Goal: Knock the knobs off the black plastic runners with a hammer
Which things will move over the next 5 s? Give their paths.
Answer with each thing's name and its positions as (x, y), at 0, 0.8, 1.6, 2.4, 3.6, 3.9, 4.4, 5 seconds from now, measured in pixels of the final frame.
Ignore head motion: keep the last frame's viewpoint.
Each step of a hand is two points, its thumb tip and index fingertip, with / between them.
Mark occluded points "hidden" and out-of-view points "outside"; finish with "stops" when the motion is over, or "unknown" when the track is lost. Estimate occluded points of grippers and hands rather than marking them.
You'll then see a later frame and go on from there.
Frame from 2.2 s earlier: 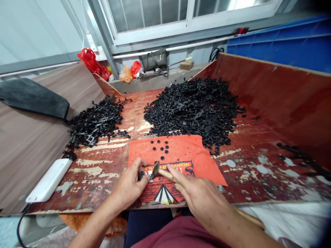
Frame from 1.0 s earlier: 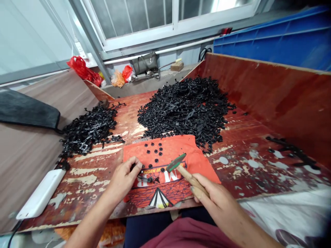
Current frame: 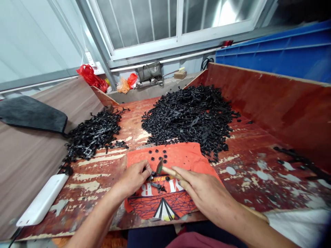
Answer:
small hammer with green head and wooden handle: (175, 174) (172, 167) (177, 171) (147, 167) (154, 166) (166, 175) (164, 180) (172, 176)
black plastic runner with knobs: (154, 183) (154, 182) (149, 185) (132, 186) (146, 192) (143, 194) (137, 196) (164, 211)
left hand: (151, 169)/(148, 175) (149, 167)/(148, 170) (145, 169)/(143, 170) (127, 188)/(123, 185) (140, 191)/(143, 195) (137, 190)/(139, 186) (141, 197)/(136, 198) (159, 212)/(161, 202)
right hand: (182, 179)/(167, 167) (176, 178)/(165, 161) (182, 179)/(182, 182) (151, 170)/(150, 170) (156, 174)/(153, 176) (169, 185)/(168, 190) (165, 190)/(164, 194) (167, 194)/(165, 191)

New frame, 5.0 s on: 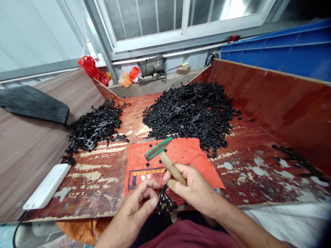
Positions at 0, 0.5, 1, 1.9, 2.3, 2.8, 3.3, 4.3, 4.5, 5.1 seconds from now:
small hammer with green head and wooden handle: (172, 168) (168, 172) (194, 173) (191, 175) (191, 176) (191, 176) (190, 175) (162, 161) (161, 163) (189, 155)
black plastic runner with knobs: (163, 199) (157, 191) (139, 170) (140, 174) (139, 174) (140, 175) (139, 175) (142, 173) (140, 179) (140, 157)
left hand: (158, 199)/(160, 191) (153, 180)/(152, 194) (142, 161)/(139, 172) (144, 162)/(135, 174) (144, 163)/(136, 175) (146, 164)/(136, 174) (145, 165)/(137, 176) (146, 165)/(138, 177) (145, 166)/(138, 177) (146, 157)/(147, 159)
right hand: (167, 184)/(165, 182) (166, 181)/(164, 184) (199, 180)/(190, 175) (197, 181)/(189, 173) (196, 182)/(188, 176) (196, 182)/(187, 175) (196, 181)/(186, 171) (167, 165)/(154, 152) (168, 167)/(154, 152) (191, 160)/(181, 144)

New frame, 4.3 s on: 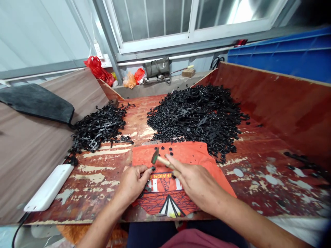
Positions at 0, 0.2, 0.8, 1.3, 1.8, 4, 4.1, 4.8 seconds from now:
small hammer with green head and wooden handle: (170, 165) (169, 168) (200, 159) (201, 171) (199, 171) (206, 165) (206, 165) (199, 169)
black plastic runner with knobs: (147, 177) (146, 183) (147, 161) (150, 156) (150, 157) hidden hidden hidden
left hand: (151, 168)/(143, 181) (151, 169)/(144, 181) (154, 161)/(154, 163) (158, 152)/(151, 154) (157, 152)/(154, 152) (112, 95)/(100, 86) (138, 106)/(135, 102) (189, 109)/(187, 113)
right hand: (175, 170)/(161, 155) (176, 172)/(162, 155) (201, 165)/(191, 148) (207, 177)/(194, 161) (206, 178)/(191, 162) (213, 174)/(199, 157) (212, 173)/(198, 156) (209, 179)/(193, 165)

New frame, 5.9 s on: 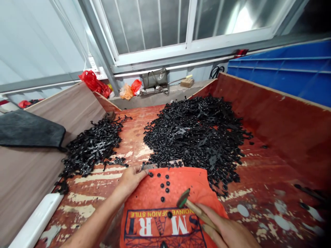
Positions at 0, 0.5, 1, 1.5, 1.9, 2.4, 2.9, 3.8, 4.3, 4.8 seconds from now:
small hammer with green head and wooden handle: (197, 211) (176, 180) (168, 172) (168, 173) (194, 187) (194, 188) (183, 174) (186, 169) (173, 185) (181, 186)
black plastic runner with knobs: (144, 170) (143, 172) (143, 171) (143, 171) (150, 181) (154, 182) (154, 183) (151, 179) (157, 186) (163, 190)
left hand: (150, 171)/(149, 174) (150, 173)/(148, 176) (148, 173)/(147, 176) (148, 172)/(149, 173) (153, 175)/(149, 185) (155, 173)/(152, 187) (156, 174)/(151, 187) (152, 172)/(152, 181) (151, 171)/(149, 171) (141, 182)/(141, 190)
right hand: (207, 222)/(189, 200) (185, 190)/(172, 172) (172, 180)/(161, 163) (174, 180)/(165, 161) (201, 191)/(190, 176) (200, 194)/(188, 178) (188, 182)/(178, 162) (188, 175)/(178, 161) (172, 197)/(174, 197) (182, 198)/(181, 202)

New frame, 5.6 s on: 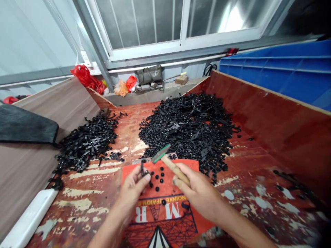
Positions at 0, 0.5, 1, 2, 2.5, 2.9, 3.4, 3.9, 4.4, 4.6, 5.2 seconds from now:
small hammer with green head and wooden handle: (176, 170) (191, 187) (189, 187) (182, 167) (186, 191) (184, 193) (182, 193) (188, 185) (187, 193) (185, 195) (183, 188)
black plastic runner with knobs: (144, 173) (150, 175) (151, 177) (150, 177) (149, 184) stops
left hand: (155, 175)/(152, 174) (158, 174)/(151, 174) (159, 174)/(152, 174) (156, 176)/(150, 173) (156, 184)/(148, 180) stops
right hand: (177, 181)/(173, 178) (198, 198)/(194, 199) (195, 192)/(187, 185) (185, 175)/(176, 157) (192, 197)/(179, 181) (190, 198)/(177, 182) (190, 199)/(175, 183) (193, 194)/(182, 173) (195, 200)/(180, 183) (194, 201)/(177, 186) (188, 198)/(175, 178)

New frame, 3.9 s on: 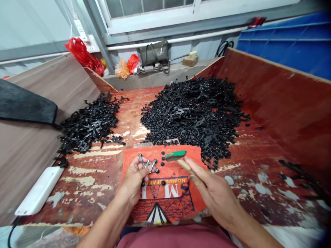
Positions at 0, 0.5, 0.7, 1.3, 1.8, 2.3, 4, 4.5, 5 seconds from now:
small hammer with green head and wooden handle: (188, 168) (186, 175) (184, 177) (183, 171) (193, 166) (172, 170) (191, 181) (175, 175) (172, 175)
black plastic runner with knobs: (148, 165) (148, 166) (148, 166) (148, 166) (148, 167) (162, 196) hidden hidden (145, 179)
left hand: (154, 166)/(146, 162) (156, 166)/(146, 163) (155, 166)/(146, 163) (154, 166)/(146, 163) (155, 167)/(147, 163) (145, 181)/(141, 184) unknown
right hand: (192, 176)/(182, 157) (193, 182)/(179, 166) (193, 183)/(177, 169) (187, 180)/(175, 161) (187, 173)/(181, 167) (171, 177)/(179, 186) (200, 190)/(190, 181) (180, 181)/(168, 167) (184, 181)/(170, 166)

